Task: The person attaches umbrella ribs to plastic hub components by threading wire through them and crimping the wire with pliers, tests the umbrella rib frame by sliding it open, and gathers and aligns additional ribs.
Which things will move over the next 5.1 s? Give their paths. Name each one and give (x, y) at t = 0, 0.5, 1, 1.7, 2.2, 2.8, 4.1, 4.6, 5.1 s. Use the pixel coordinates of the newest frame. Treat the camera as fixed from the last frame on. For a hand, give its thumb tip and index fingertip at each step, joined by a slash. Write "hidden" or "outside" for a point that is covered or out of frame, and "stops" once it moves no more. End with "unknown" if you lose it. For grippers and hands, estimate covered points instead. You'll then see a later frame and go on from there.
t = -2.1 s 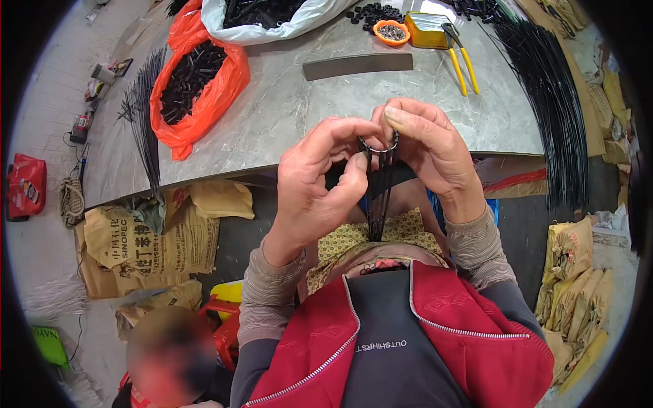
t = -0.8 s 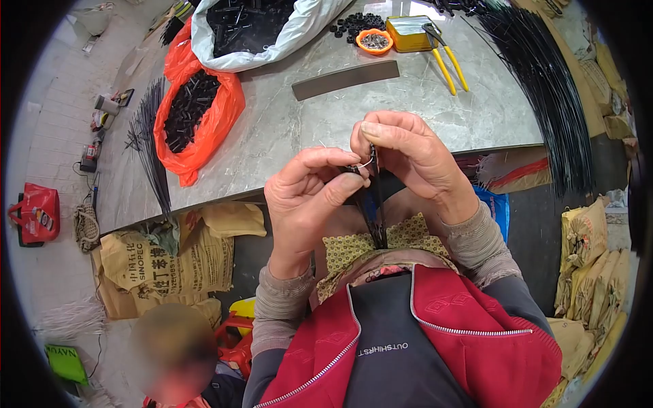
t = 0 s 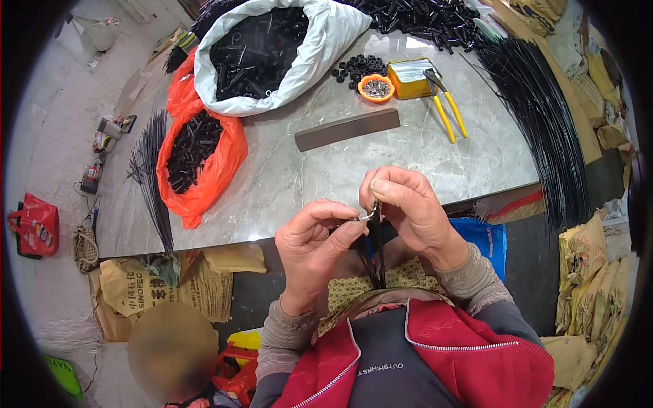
bundle of black umbrella ribs threaded on wire: (374, 253) (348, 235) (328, 227) (356, 259) (378, 300) (350, 280) (344, 267) stops
round black plastic hub: hidden hidden hidden (346, 182) (381, 232) (346, 213) (342, 206) (338, 212) (341, 217)
left hand: (358, 227)/(352, 212) (341, 217)/(334, 198) (326, 208)/(319, 190) (347, 228)/(341, 209) (374, 269)/(358, 236) (353, 246)/(334, 215) (346, 227)/(322, 198) (347, 226)/(322, 201) (347, 227)/(330, 202)
right hand: (377, 184)/(373, 202) (338, 120)/(338, 128) (336, 79)/(334, 79) (353, 167)/(334, 171) (392, 214)/(366, 218) (346, 198)/(333, 193) (335, 187)/(347, 192) (333, 192)/(343, 198) (334, 203)/(345, 206)

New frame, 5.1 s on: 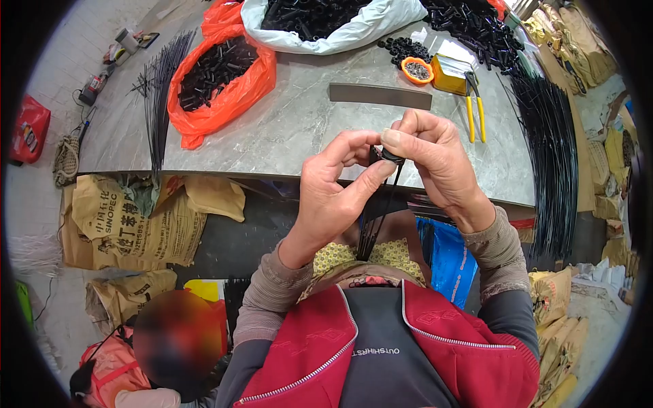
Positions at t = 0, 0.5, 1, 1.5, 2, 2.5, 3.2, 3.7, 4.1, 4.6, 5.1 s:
bundle of black umbrella ribs threaded on wire: (374, 209) (368, 209) (364, 220) (363, 219) (365, 215) (371, 212) (388, 209) (391, 221) (392, 223) stops
round black plastic hub: (391, 154) (354, 151) (342, 159) (339, 162) (346, 160) (345, 161) (373, 166) (382, 177) (396, 176) (417, 165) (431, 173)
left hand: (391, 166)/(382, 137) (353, 165)/(352, 145) (343, 172)/(336, 151) (339, 175)/(339, 153) (347, 173)/(346, 151) (345, 173)/(343, 150) (372, 178)/(369, 153) (380, 193)/(379, 168) (392, 193)/(391, 162) (404, 175)/(398, 130) (418, 186)/(414, 149)
right hand: (392, 136)/(397, 145) (377, 163)/(364, 148) (355, 179)/(358, 172) (352, 181)/(356, 170) (360, 173)/(364, 165) (364, 170)/(362, 161) (389, 168)/(378, 162) (396, 178)/(385, 169) (406, 182)/(397, 166) (428, 168)/(424, 147) (427, 188)/(433, 163)

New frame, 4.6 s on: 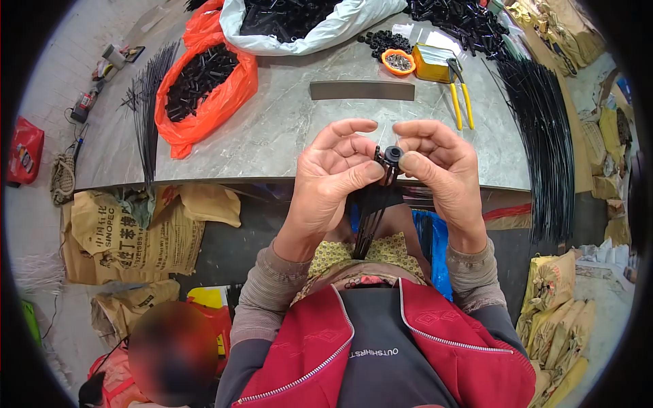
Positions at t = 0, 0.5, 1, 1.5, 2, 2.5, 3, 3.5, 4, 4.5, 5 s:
bundle of black umbrella ribs threaded on wire: (373, 210) (376, 213) (382, 210) (390, 212) (396, 211) (397, 212) (398, 212) (392, 206) (378, 204) (363, 196) (361, 200)
round black plastic hub: (393, 155) (409, 162) (418, 155) (427, 158) (435, 163) (436, 165) (435, 171) (420, 156) (381, 142) (356, 140) (352, 146)
left hand: (380, 166)/(371, 121) (396, 176)/(389, 139) (408, 177)/(402, 144) (410, 170)/(409, 158) (419, 175)/(413, 159) (423, 175)/(416, 159) (421, 170)/(421, 165) (399, 154)/(411, 157) (387, 157)/(372, 133) (359, 151)/(360, 131) (360, 160)/(350, 136)
right hand: (403, 156)/(398, 135) (405, 177)/(409, 151) (419, 166)/(417, 144) (428, 167)/(432, 147) (428, 177)/(436, 151) (433, 176)/(437, 151) (434, 180)/(430, 155) (416, 169)/(418, 142) (375, 174)/(383, 162) (336, 193)/(333, 212) (346, 201)/(347, 183)

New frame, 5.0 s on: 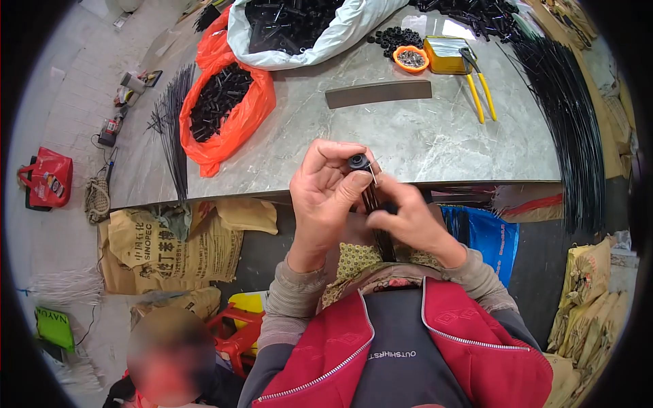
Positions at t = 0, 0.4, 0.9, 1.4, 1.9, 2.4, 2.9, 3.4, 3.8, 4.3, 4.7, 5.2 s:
bundle of black umbrella ribs threaded on wire: (375, 212) (379, 214) (390, 207) (376, 199) (360, 216) (366, 226) (367, 230) (365, 228) (361, 224) (358, 223) (365, 235) (365, 215)
round black plastic hub: (358, 161) (368, 162) (365, 162) (367, 156) (353, 168) (362, 175) (363, 178) (362, 178) (351, 170) (348, 171) (375, 186) (361, 162)
yellow-handled pliers: (476, 86) (476, 86) (476, 86) (474, 76) (473, 88) (441, 176) (441, 177) (434, 176) (424, 164) (431, 168) (442, 197) (439, 161)
left hand: (367, 176)/(356, 151) (377, 175)/(367, 151) (371, 166)/(364, 145) (377, 171)/(365, 145) (366, 181)/(351, 158) (374, 189)/(357, 163) (377, 196)/(360, 167) (375, 194)/(358, 166) (365, 183)/(348, 160) (363, 185)/(344, 161) (386, 205)/(369, 175) (373, 178)/(358, 155)
right hand: (364, 211)/(365, 193) (382, 192)/(392, 146) (388, 165)/(397, 154) (470, 90)/(485, 71) (466, 90)/(465, 93) (446, 196)/(434, 174) (450, 201)/(434, 176) (441, 202)/(435, 179) (442, 164)/(430, 138) (434, 189)/(431, 136) (449, 254)/(459, 215) (461, 167)/(435, 126)

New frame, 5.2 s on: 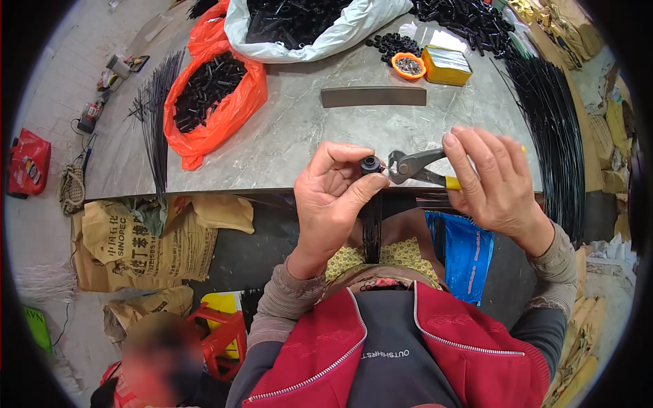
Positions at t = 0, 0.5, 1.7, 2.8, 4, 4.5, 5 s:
round black plastic hub: (370, 164) (381, 168) (353, 154) (375, 168) (380, 170) stops
yellow-handled pliers: (445, 168) (435, 190) (413, 255) (430, 205) (433, 212) (431, 214) (430, 208)
left hand: (382, 180)/(368, 156) (390, 184)/(379, 158) (356, 161)/(349, 141) (384, 184)/(376, 156) (386, 187)/(380, 161) stops
right hand: (463, 176)/(448, 135) (438, 221)/(442, 192) (434, 277)/(418, 263) (436, 229)/(424, 202) (441, 240)/(430, 228) (451, 229)/(423, 223) (436, 234)/(432, 225)

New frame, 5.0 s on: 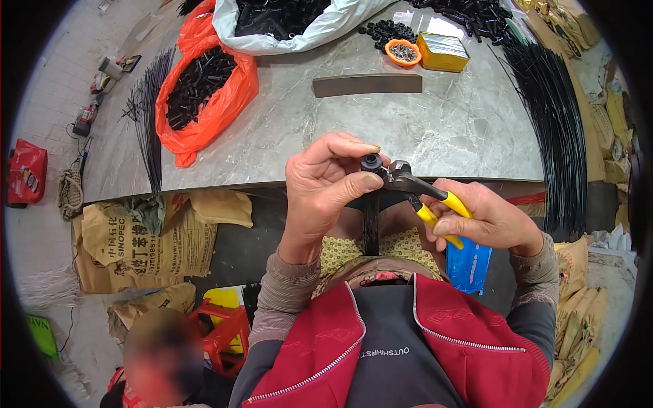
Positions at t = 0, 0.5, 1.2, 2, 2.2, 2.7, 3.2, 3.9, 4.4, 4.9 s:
round black plastic hub: (371, 162) (359, 151) (375, 161) (377, 163) (377, 161) (369, 155) stops
yellow-handled pliers: (428, 200) (425, 164) (432, 196) (435, 192) (434, 190) (421, 183) (423, 180) (419, 179) (419, 176) (419, 173)
left hand: (379, 180)/(372, 152) (369, 167)/(356, 140) (382, 180)/(375, 149) (387, 183)/(376, 153) (384, 180)/(373, 150) (376, 171)/(364, 144) stops
right hand: (433, 228)/(430, 217) (442, 171)/(437, 141) (438, 233)/(426, 181) (443, 214)/(421, 173) (436, 215)/(422, 175) (417, 205)/(416, 180) (422, 201)/(411, 153) (419, 199)/(407, 151) stops

